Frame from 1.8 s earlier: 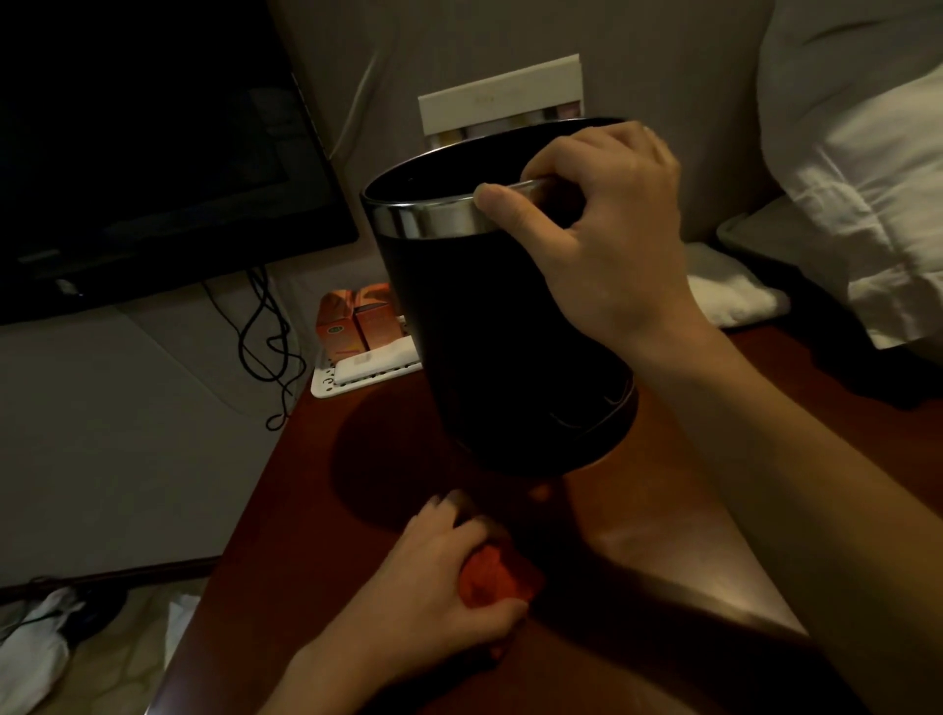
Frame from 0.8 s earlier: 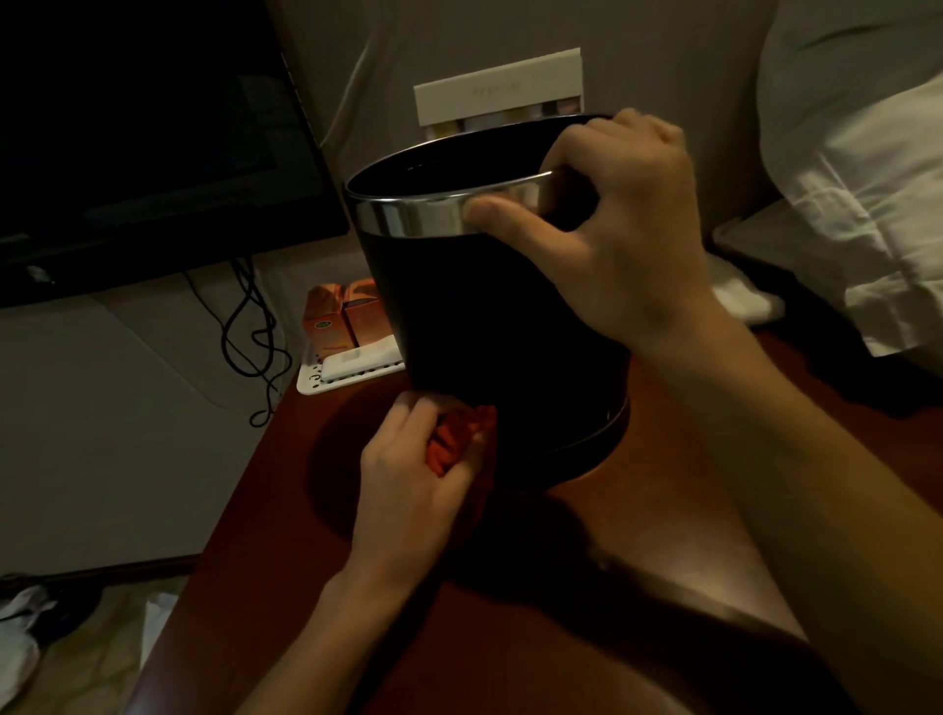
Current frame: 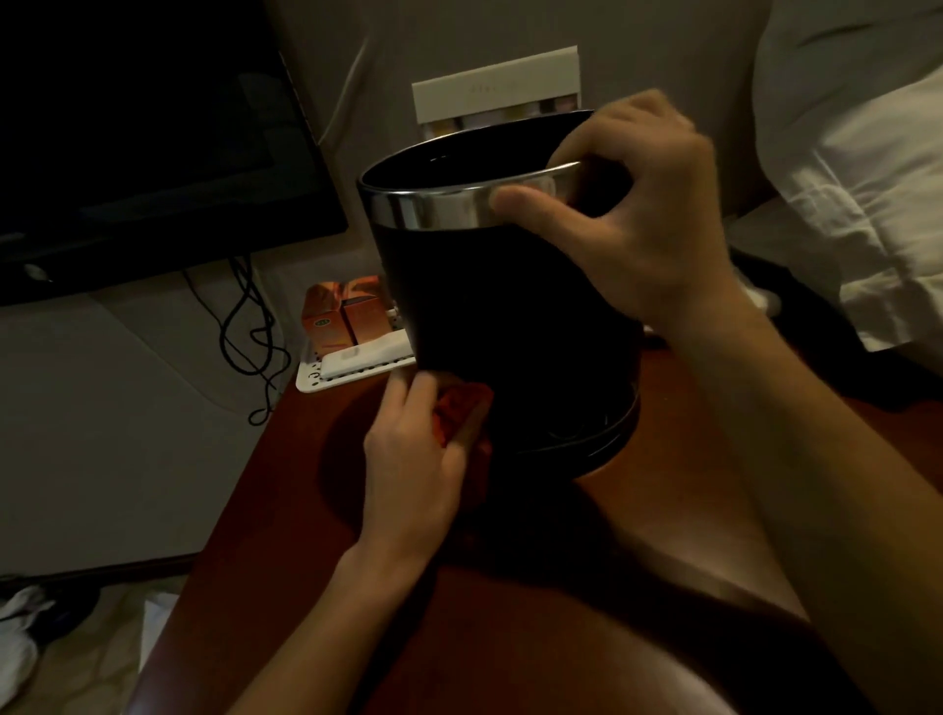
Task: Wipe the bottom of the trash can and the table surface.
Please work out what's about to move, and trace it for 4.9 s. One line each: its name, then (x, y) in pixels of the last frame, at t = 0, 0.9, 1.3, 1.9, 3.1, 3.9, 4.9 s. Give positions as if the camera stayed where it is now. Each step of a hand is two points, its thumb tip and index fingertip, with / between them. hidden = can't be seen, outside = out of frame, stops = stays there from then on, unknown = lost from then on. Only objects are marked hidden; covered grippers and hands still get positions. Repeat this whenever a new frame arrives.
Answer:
red cloth: (463, 420) (482, 418) (465, 450) (473, 477) (474, 475) (471, 458) (460, 455)
left hand: (481, 405)/(464, 382) (489, 424)/(473, 379) (485, 451)/(475, 431) (482, 461)/(478, 419) (482, 477)/(492, 424) (481, 464)/(483, 412) (481, 441)/(471, 417)
right hand: (506, 182)/(545, 179) (517, 171)/(574, 179) (517, 172)/(567, 176) (522, 166)/(564, 178) (510, 166)/(564, 182) (472, 176)/(543, 191) (482, 180)/(548, 189)

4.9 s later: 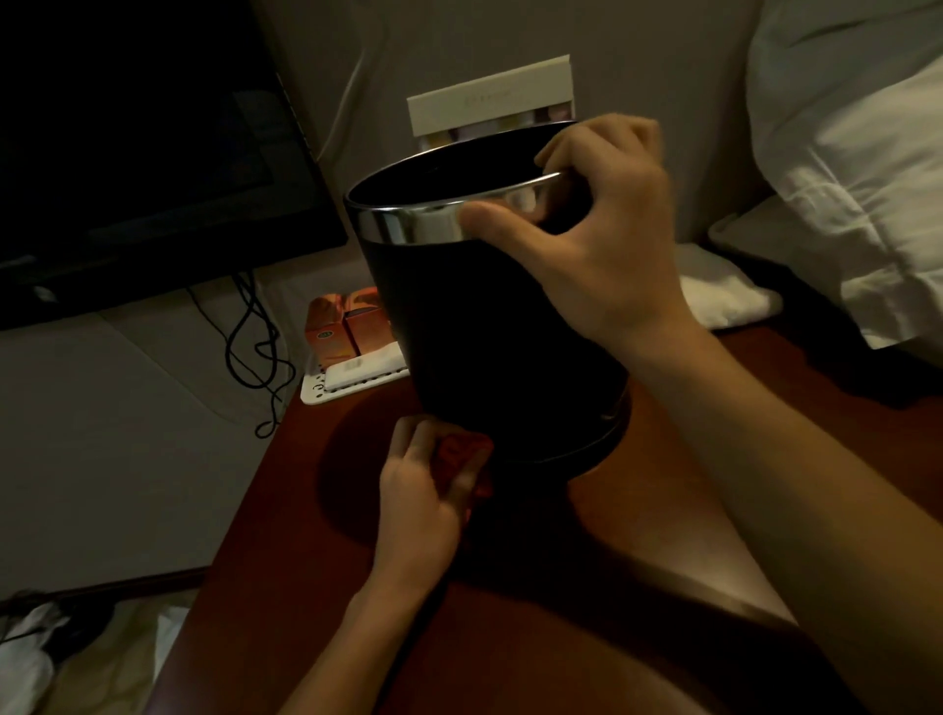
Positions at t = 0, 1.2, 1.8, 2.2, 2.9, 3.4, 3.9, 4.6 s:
black trash can with silver rim: (504, 310) (505, 304) (510, 302) (514, 300) (520, 297) (518, 293) (522, 293) (530, 290)
red cloth: (463, 464) (453, 438) (484, 424) (482, 400) (459, 408) (489, 409) (447, 411) (492, 423)
left hand: (483, 449)/(472, 426) (474, 440)/(460, 401) (494, 421)/(477, 379) (493, 396)/(474, 370) (477, 401)/(464, 378) (501, 413)/(490, 381) (472, 401)/(454, 382) (510, 423)/(496, 380)
right hand: (472, 194)/(539, 199) (518, 184)/(556, 180) (501, 186)/(546, 183) (482, 182)/(535, 186) (494, 175)/(547, 184) (500, 180)/(545, 176) (523, 173)/(559, 169) (512, 174)/(573, 167)

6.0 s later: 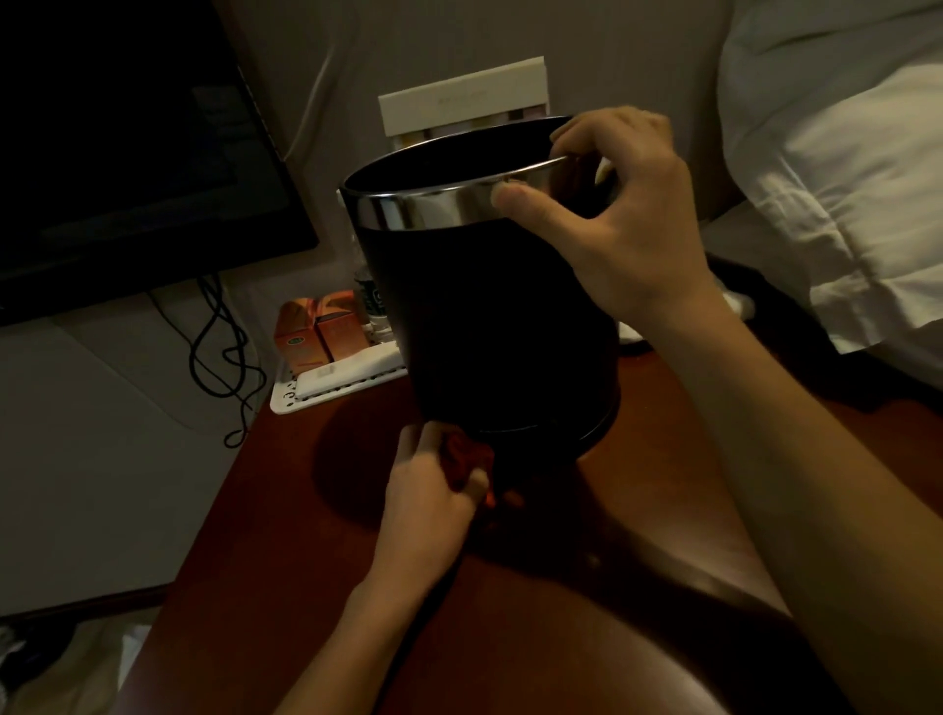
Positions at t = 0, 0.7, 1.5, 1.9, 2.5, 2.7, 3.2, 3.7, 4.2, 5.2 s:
black trash can with silver rim: (494, 298) (495, 298) (499, 299) (492, 301) (499, 298) (500, 300) (512, 298) (507, 293) (497, 304) (509, 321)
red cloth: (467, 461) (461, 423) (481, 450) (457, 444) (453, 400) (452, 437) (442, 348) (441, 336) (392, 380) (582, 538)
left hand: (476, 465)/(468, 422) (469, 410)/(458, 382) (482, 461)/(490, 416) (472, 442)/(469, 417) (465, 389)/(456, 367) (473, 435)/(468, 401) (463, 318)/(444, 303) (466, 301)/(446, 288) (398, 316)/(386, 302) (537, 492)/(553, 446)
right hand: (508, 182)/(551, 167) (490, 194)/(550, 173) (482, 215)/(515, 181) (500, 193)/(543, 178) (488, 193)/(535, 180) (494, 196)/(531, 178) (605, 137)/(599, 135) (565, 143)/(574, 154) (521, 164)/(547, 169) (564, 476)/(531, 494)

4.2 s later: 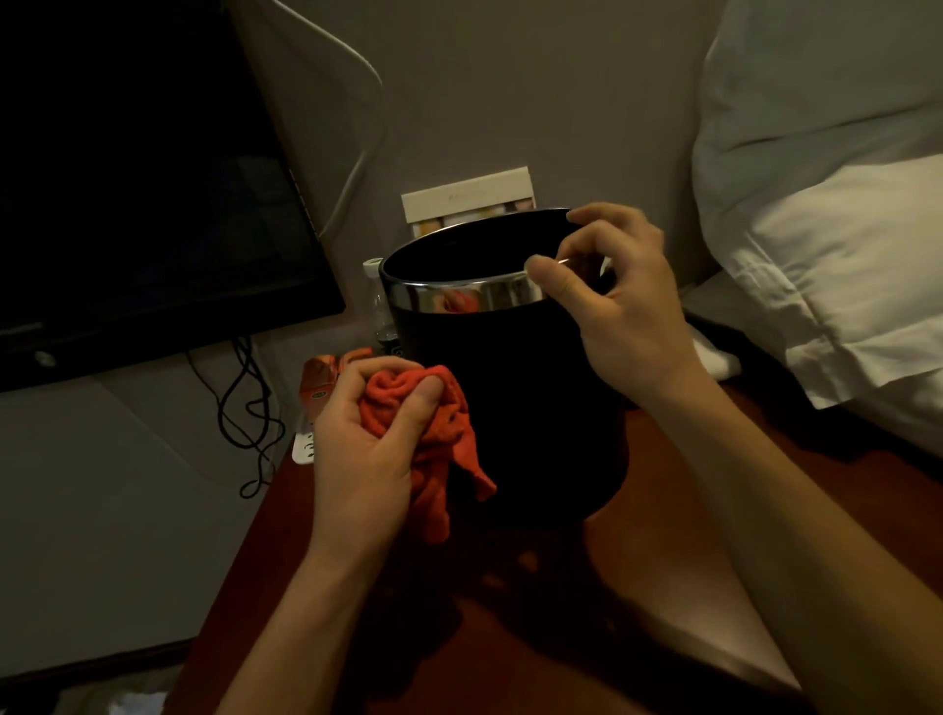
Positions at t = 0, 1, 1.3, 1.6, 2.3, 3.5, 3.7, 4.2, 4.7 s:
black trash can with silver rim: (511, 369) (523, 386) (523, 386) (521, 384) (508, 387) (500, 388) (502, 386) (503, 386) (512, 386)
red cloth: (427, 435) (590, 577) (620, 519) (644, 473) (655, 410) (593, 496) (613, 481) (569, 454) (627, 363)
left hand: (434, 382)/(422, 369) (549, 534)/(562, 492) (513, 374)/(510, 333) (567, 297)/(544, 255) (546, 278)/(521, 294) (513, 269)/(519, 301) (537, 272)/(535, 269) (445, 250)/(450, 298) (542, 278)/(539, 275)
right hand: (531, 261)/(552, 265) (573, 519)/(543, 538) (604, 507)/(600, 472) (614, 461)/(641, 419) (638, 381)/(686, 326) (569, 517)/(573, 484) (588, 496)/(592, 466) (548, 484)/(549, 453) (595, 373)/(611, 331)

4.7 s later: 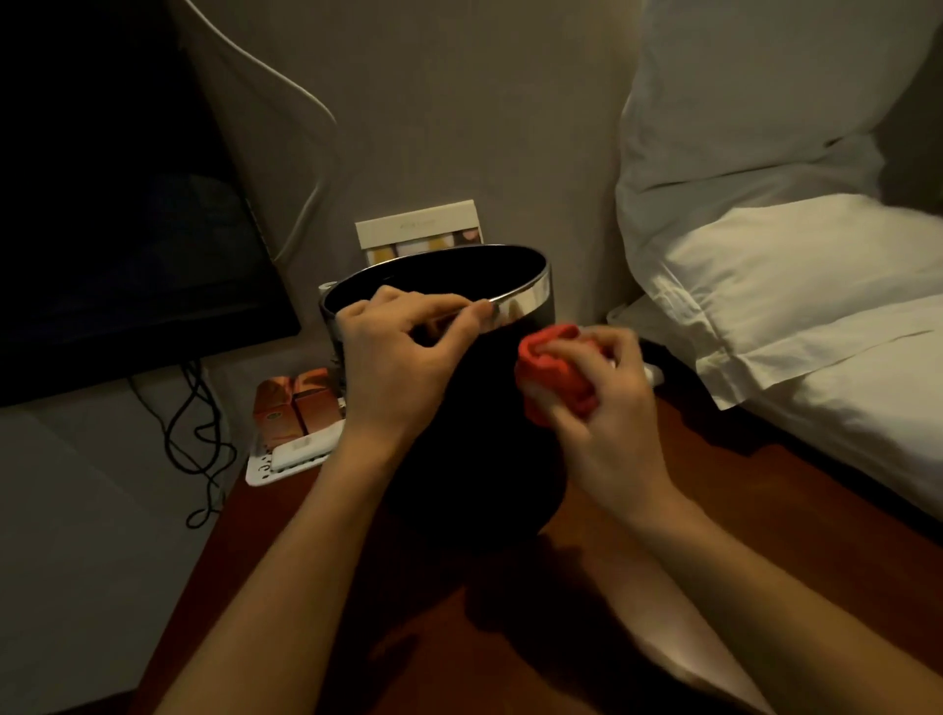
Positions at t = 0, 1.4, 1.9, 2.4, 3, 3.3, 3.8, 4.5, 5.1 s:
red cloth: (556, 373) (503, 464) (503, 486) (571, 359) (517, 406) (491, 397) (540, 471) (509, 504) (514, 524)
left hand: (479, 302)/(477, 299) (409, 284)/(415, 318) (420, 286)/(423, 325) (427, 300)/(415, 311) (418, 299)/(405, 321) (407, 288)/(402, 321) (469, 309)/(443, 311) (414, 314)/(398, 321) (482, 302)/(452, 319)
right hand: (529, 382)/(542, 347) (496, 487)/(492, 458) (494, 512)/(490, 485) (542, 348)/(563, 336) (491, 411)/(507, 390) (470, 415)/(476, 395) (510, 478)/(522, 475) (489, 534)/(491, 528) (474, 547)/(493, 550)

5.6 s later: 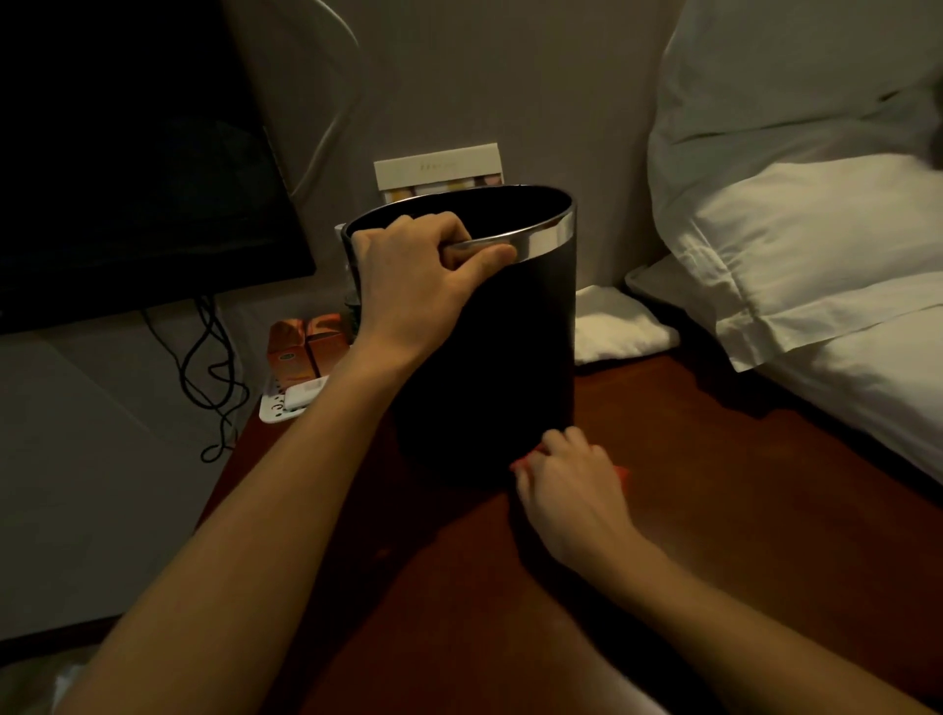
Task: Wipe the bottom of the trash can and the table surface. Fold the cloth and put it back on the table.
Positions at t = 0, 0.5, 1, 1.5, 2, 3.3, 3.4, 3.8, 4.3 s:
black trash can with silver rim: (473, 336) (505, 348) stops
red cloth: (554, 460) (632, 494) (520, 600) (487, 530) (467, 592) (455, 421) (456, 402) (474, 596) (472, 589)
left hand: (513, 239)/(480, 257) (489, 285)/(471, 248) (483, 555)/(486, 529) (414, 482)/(386, 492) (416, 538)/(426, 477) (371, 337)/(393, 317) (370, 313)/(391, 296) (459, 657)/(481, 633) (415, 616)/(440, 584)
right hand: (520, 458)/(528, 471) (632, 430)/(602, 441) (509, 529)/(504, 543) (491, 457)/(514, 469) (508, 509)/(509, 511) (540, 316)/(550, 321) (550, 307)/(567, 307) (583, 626)/(582, 600) (595, 595)/(609, 582)

